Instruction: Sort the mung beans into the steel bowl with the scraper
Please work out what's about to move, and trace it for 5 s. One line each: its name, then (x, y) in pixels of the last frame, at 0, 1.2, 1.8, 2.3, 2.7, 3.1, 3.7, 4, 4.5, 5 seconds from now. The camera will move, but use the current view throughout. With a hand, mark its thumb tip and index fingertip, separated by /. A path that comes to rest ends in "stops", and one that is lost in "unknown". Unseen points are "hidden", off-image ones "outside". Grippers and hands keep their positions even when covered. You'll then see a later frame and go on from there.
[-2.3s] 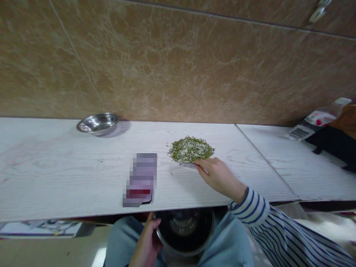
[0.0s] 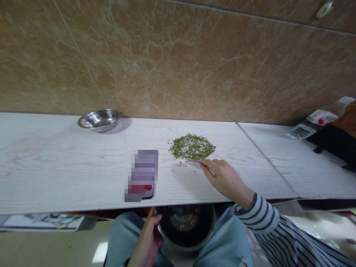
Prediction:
large steel bowl: (185, 225) (182, 224) (180, 224) (180, 224) (180, 223) (179, 223) (173, 223) (171, 224) (174, 226) (180, 228)
small flat scraper: (194, 164) (190, 160) (186, 157) (185, 158) (187, 157) (185, 158) (180, 158) (175, 160) (174, 168) (184, 170)
left hand: (160, 213)/(159, 198) (158, 213)/(156, 197) (155, 213)/(155, 197) (154, 212)/(154, 197) (154, 213)/(154, 197) (154, 212)/(152, 196) (148, 214)/(149, 199) (144, 215)/(145, 200) (147, 217)/(149, 201) (153, 219)/(155, 201)
right hand: (203, 166)/(199, 162) (197, 163)/(194, 160) (193, 160)/(190, 157) (192, 160)/(189, 157) (195, 160)/(191, 157) (193, 160)/(189, 158) (187, 159)/(183, 157) (184, 161)/(180, 159) (183, 165)/(179, 166) (196, 170)/(190, 169)

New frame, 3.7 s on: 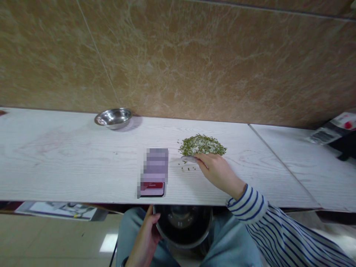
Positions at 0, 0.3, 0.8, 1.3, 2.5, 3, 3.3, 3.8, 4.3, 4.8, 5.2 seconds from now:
large steel bowl: (182, 223) (180, 224) (183, 226) (190, 229) (195, 237) (198, 238) (197, 234) (201, 229) (202, 227) (204, 228) (205, 229)
small flat scraper: (190, 159) (186, 160) (185, 168) (195, 170) (197, 207) (224, 182) (230, 164) (227, 160) (224, 160) (229, 168) (232, 175)
left hand: (158, 211)/(158, 197) (155, 213)/(155, 197) (158, 215)/(159, 199) (164, 217)/(165, 200) (167, 227)/(168, 206) (169, 228)/(171, 210) (171, 225)/(171, 207) (177, 215)/(174, 201) (179, 213)/(175, 199) (181, 214)/(178, 200) (182, 214)/(179, 199)
right hand: (198, 160)/(194, 157) (195, 162)/(190, 160) (194, 165)/(189, 166) (208, 172)/(201, 170) (212, 214)/(202, 208) (236, 191)/(229, 183) (241, 172)/(235, 166) (237, 165)/(231, 162) (234, 165)/(227, 162) (241, 173)/(234, 169) (246, 180)/(237, 175)

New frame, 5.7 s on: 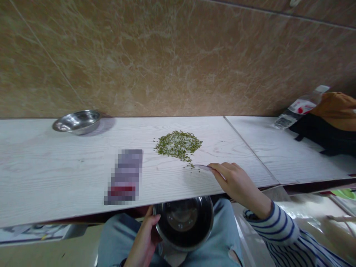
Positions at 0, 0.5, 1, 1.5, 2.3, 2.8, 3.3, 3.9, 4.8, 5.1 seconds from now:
small flat scraper: (202, 168) (201, 164) (201, 166) (200, 168) (198, 167) (200, 160) (202, 157) (199, 160) (197, 163) (198, 164)
right hand: (214, 171)/(207, 166) (211, 167)/(205, 163) (213, 168)/(206, 164) (212, 170)/(205, 166) (211, 169)/(204, 164) (211, 164)/(206, 160) (212, 162)/(207, 158) (209, 163)/(203, 160) stops

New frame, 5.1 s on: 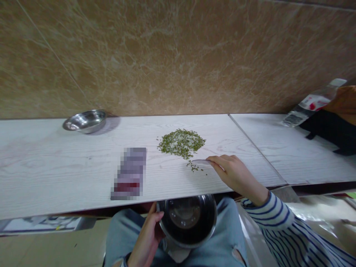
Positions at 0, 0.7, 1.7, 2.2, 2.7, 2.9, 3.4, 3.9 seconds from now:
large steel bowl: (186, 219) (186, 219) (186, 219) (187, 220) (192, 221) (190, 222) (180, 227) (179, 229)
small flat scraper: (201, 162) (201, 159) (196, 161) (194, 173) (207, 166) (202, 169) (181, 186) (182, 201)
left hand: (161, 210)/(162, 196) (161, 211)/(162, 195) (161, 211)/(162, 196) (162, 210)/(163, 196) (166, 212)/(168, 197) (164, 214)/(166, 198) (153, 222)/(155, 203) (152, 225)/(155, 205)
right hand: (213, 164)/(206, 160) (211, 162)/(206, 158) (206, 162)/(199, 159) (207, 171)/(199, 172) (218, 170)/(212, 164) (212, 177)/(206, 170) (192, 193)/(185, 185) (197, 206)/(188, 198)

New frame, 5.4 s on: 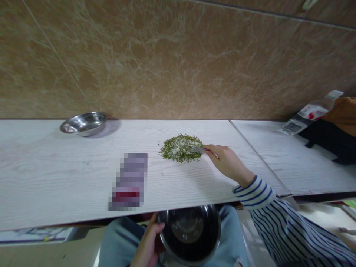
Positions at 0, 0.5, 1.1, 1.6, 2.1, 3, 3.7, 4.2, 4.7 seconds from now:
small flat scraper: (199, 151) (205, 152) (209, 157) (215, 160) (215, 168) (212, 167) (208, 162) (209, 167) (210, 169)
right hand: (207, 152)/(202, 149) (215, 155)/(210, 152) (219, 160)/(214, 158) (226, 165)/(221, 161) (226, 174)/(220, 169) (223, 171)/(217, 167) (219, 165)/(214, 161) (221, 169)/(214, 165) (223, 174)/(216, 168)

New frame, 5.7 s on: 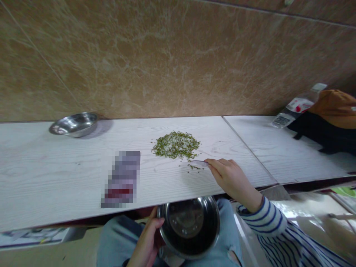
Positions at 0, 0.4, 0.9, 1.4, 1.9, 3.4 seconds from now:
small flat scraper: (199, 163) (199, 159) (200, 162) (198, 161) (197, 162) (191, 174)
right hand: (211, 166)/(205, 161) (210, 162)/(204, 158) (211, 166)/(205, 161) (210, 164)/(204, 160) (208, 164)/(202, 161) (203, 172)/(195, 171)

